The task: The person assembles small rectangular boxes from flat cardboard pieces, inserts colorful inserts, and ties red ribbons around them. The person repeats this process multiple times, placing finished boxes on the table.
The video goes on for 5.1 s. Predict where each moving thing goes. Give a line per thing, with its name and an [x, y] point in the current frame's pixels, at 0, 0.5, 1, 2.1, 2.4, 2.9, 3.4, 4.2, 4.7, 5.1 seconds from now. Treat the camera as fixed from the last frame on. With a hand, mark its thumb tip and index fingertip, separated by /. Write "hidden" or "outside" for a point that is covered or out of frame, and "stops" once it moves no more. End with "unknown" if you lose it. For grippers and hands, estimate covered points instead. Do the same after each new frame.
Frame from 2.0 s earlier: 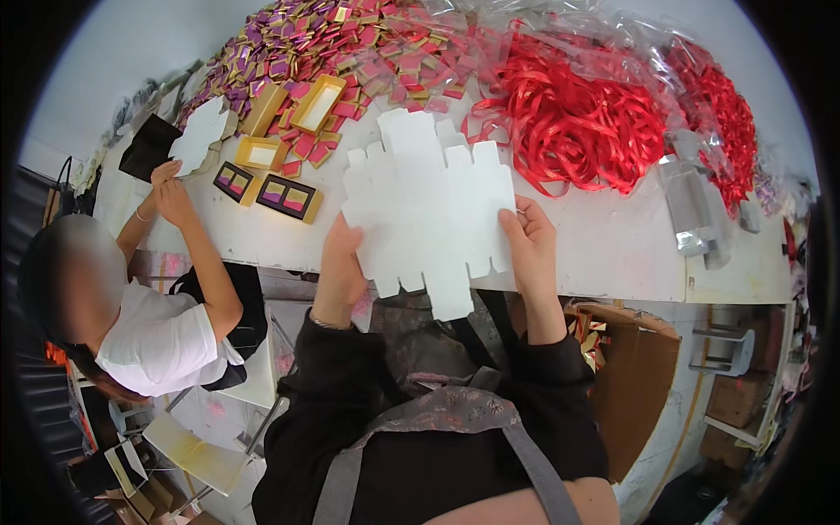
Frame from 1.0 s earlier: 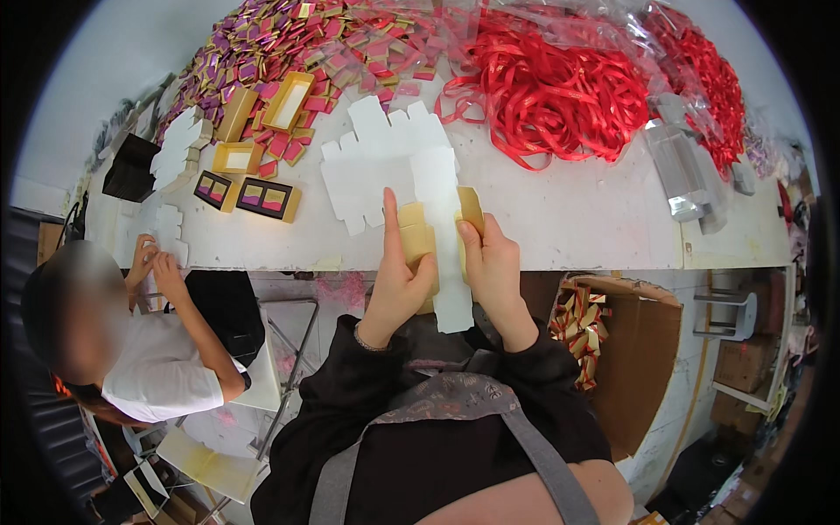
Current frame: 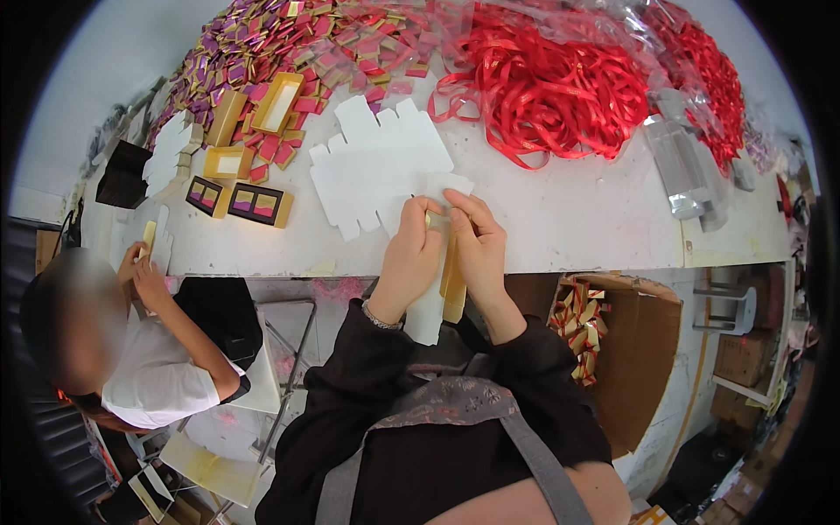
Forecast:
white and gold cardboard box blank: [437, 260] [439, 274] [440, 280] [430, 280] [430, 282] [422, 278] [434, 274] [432, 280] [430, 283] [418, 280]
left hand: [431, 233]/[434, 210] [431, 230]/[437, 216] [432, 240]/[444, 219] [422, 263]/[438, 217] [431, 252]/[451, 209] [418, 232]/[429, 209] [427, 225]/[439, 207] [432, 231]/[444, 216] [423, 225]/[425, 218] [413, 221]/[412, 215]
right hand: [456, 212]/[446, 208] [464, 234]/[441, 235] [452, 236]/[444, 198] [458, 249]/[433, 215] [455, 249]/[432, 224] [446, 236]/[443, 217] [465, 223]/[452, 209] [445, 245]/[457, 200] [441, 225]/[441, 220] [441, 225]/[441, 218]

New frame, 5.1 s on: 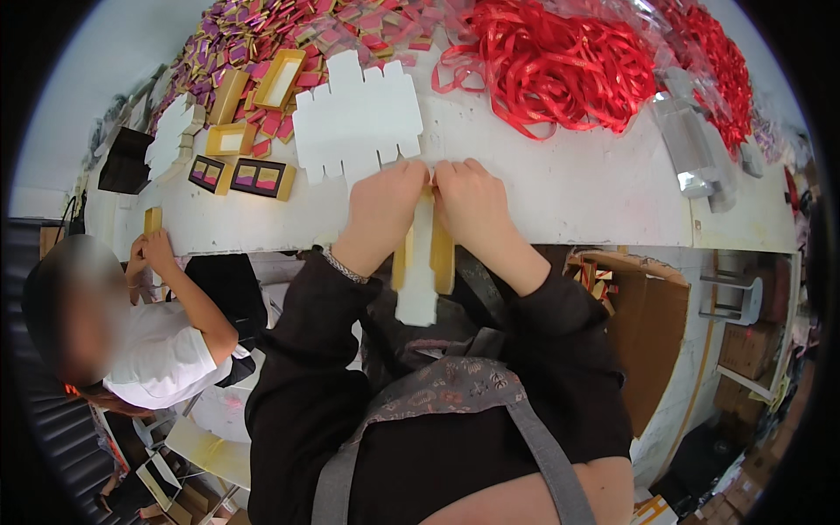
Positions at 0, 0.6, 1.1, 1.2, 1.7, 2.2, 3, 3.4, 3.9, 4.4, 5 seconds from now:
white and gold cardboard box blank: [423, 249] [425, 245] [455, 208] [465, 207] [471, 184] [453, 221] [454, 227] [452, 236] [443, 225] [142, 55] [164, 74]
white and gold cardboard box blank: [357, 121] [357, 121] [357, 121] [357, 121] [357, 121] [357, 121] [357, 121] [357, 121] [357, 121] [353, 122] [435, 168]
left hand: [418, 189]/[417, 183] [420, 176]/[426, 167] [393, 209]/[395, 180] [400, 206]/[405, 187] [443, 211]/[434, 152] [438, 200]/[443, 173] [449, 198]/[442, 164] [443, 196]/[451, 182] [440, 183]/[441, 171] [193, 90]/[198, 85] [419, 181]/[404, 132]
right hand: [446, 194]/[446, 186] [445, 178]/[446, 169] [502, 197]/[554, 162] [503, 189]/[542, 151] [485, 193]/[508, 149] [462, 182]/[457, 176] [452, 198]/[451, 179] [469, 203]/[473, 194] [462, 183]/[462, 175] [396, 120]/[421, 106] [472, 186]/[468, 157]

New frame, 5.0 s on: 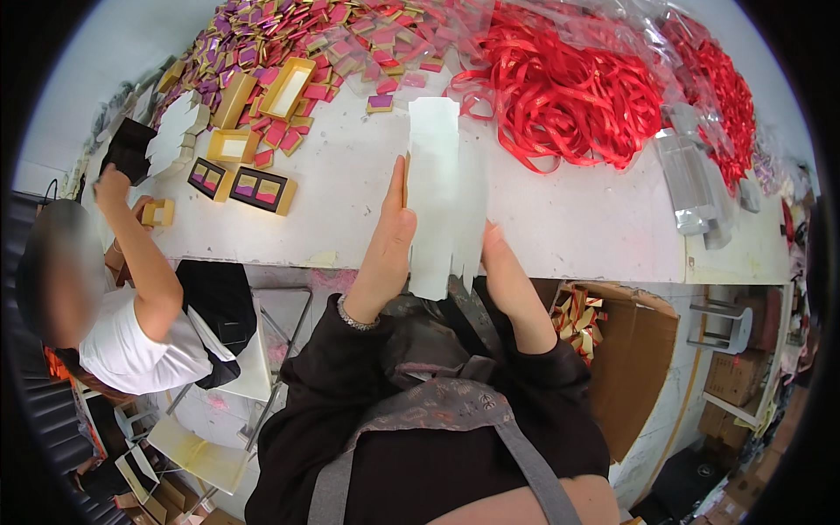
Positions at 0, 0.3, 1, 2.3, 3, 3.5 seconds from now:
white and gold cardboard box blank: [440, 203] [459, 242] [442, 246] [455, 277] [448, 287] [432, 278]
left hand: [422, 213]/[410, 160] [435, 242]/[418, 190] [420, 240]/[421, 205] [443, 248]/[456, 233] [443, 258]/[460, 233] [439, 211]/[438, 205]
right hand: [474, 220]/[471, 188] [459, 224]/[454, 214] [465, 249]/[479, 204] [473, 237]/[469, 217] [468, 241]/[466, 219] [468, 228]/[467, 218]

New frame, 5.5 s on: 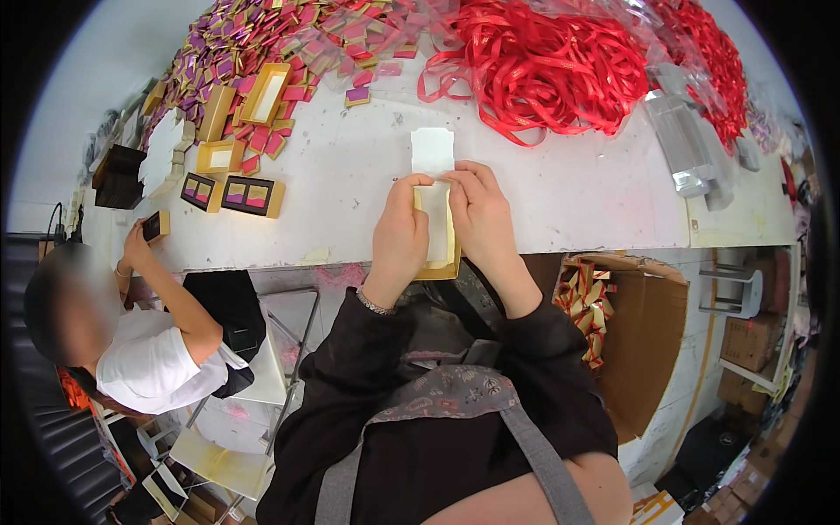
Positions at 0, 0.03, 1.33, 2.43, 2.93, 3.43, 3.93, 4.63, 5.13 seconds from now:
white and gold cardboard box blank: [434, 220] [438, 223] [416, 256] [162, 193] [103, 167] [103, 167] [103, 167] [103, 167] hidden
gold box with black tray and colorful inserts: [251, 197] [251, 197] [251, 197] [251, 197] [292, 171] [386, 129] [408, 236] [369, 252] [469, 241]
gold box with black tray and colorful inserts: [201, 192] [201, 192] [201, 192] hidden [234, 190] [335, 144] stops
clear plastic sleeve: hidden hidden hidden hidden hidden [346, 206] [305, 208] [372, 247] [468, 228]
left hand: [413, 210]/[421, 176] [415, 211]/[424, 179] [416, 205]/[420, 198] [155, 190]/[205, 145] [288, 200]/[249, 185] [336, 225]/[309, 163] [249, 208]/[294, 159] [315, 215]/[360, 179] [458, 286]/[415, 243]
right hand: [452, 189]/[447, 175] [451, 188]/[445, 175] [445, 213]/[444, 207] [359, 241]/[354, 209] [326, 182]/[317, 134] [391, 205]/[376, 143] [451, 251]/[419, 212] [408, 307]/[424, 226] [477, 197]/[506, 181]

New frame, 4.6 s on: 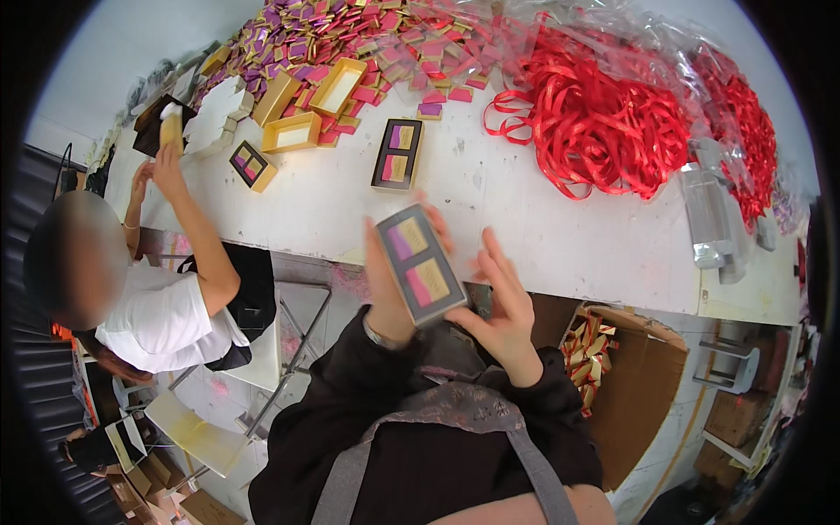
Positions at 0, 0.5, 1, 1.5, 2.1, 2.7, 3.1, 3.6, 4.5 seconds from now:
gold box with black tray and colorful inserts: [420, 264] [510, 274] [460, 321] [457, 327] [409, 276] [434, 289] [443, 275] [429, 245] [432, 241]
clear plastic sleeve: [420, 260] [510, 261] [461, 315] [456, 324] [409, 276] [435, 288] [443, 274] [429, 244] [430, 238]
red ribbon loop: hidden hidden hidden hidden hidden [486, 210] [458, 217] [432, 228] [433, 202]
left hand: [369, 218]/[420, 193] [489, 313]/[458, 266] [474, 303]/[464, 268] [468, 318]/[454, 274] [413, 267]/[416, 236] [437, 262]/[444, 231] [423, 221]/[431, 209] [396, 188]/[414, 179] [432, 210]/[414, 163]
right hand: [442, 323]/[475, 252] [525, 235]/[551, 225] [477, 279]/[489, 265] [476, 292]/[470, 277] [479, 203]/[484, 199] [489, 163]/[483, 169] [467, 255]/[465, 248] [457, 301]/[460, 274] [462, 292]/[454, 290]

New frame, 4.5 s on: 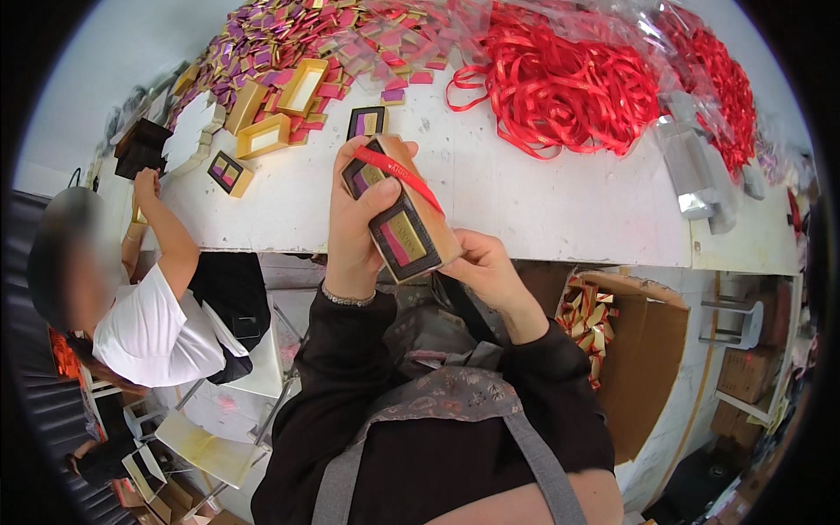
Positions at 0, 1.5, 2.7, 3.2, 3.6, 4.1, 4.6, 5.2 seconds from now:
gold box with black tray and colorful inserts: [399, 210] [595, 323] hidden hidden hidden hidden hidden hidden
gold box with black tray and colorful inserts: [366, 125] [366, 125] [451, 186] [485, 218] [461, 245] [466, 277] [453, 282] [410, 234]
clear plastic sleeve: [399, 210] [595, 323] hidden hidden hidden hidden hidden hidden
clear plastic sleeve: hidden hidden [345, 179] [412, 231] [456, 251] [461, 271] [450, 283] [410, 241]
red ribbon loop: [398, 175] [583, 312] hidden hidden hidden hidden hidden hidden
left hand: [394, 178]/[376, 140] [452, 194]/[439, 149] [371, 215]/[338, 149] [420, 271]/[432, 185] [462, 290]/[474, 205] [454, 255]/[452, 228] [454, 267]/[440, 236] [392, 235]/[383, 191]
right hand: [440, 262]/[432, 261] [611, 331]/[615, 306] [484, 208]/[460, 157] [503, 246]/[496, 178] [461, 270]/[474, 225] [465, 239]/[467, 225] [465, 242]/[458, 232] [432, 309]/[415, 301]

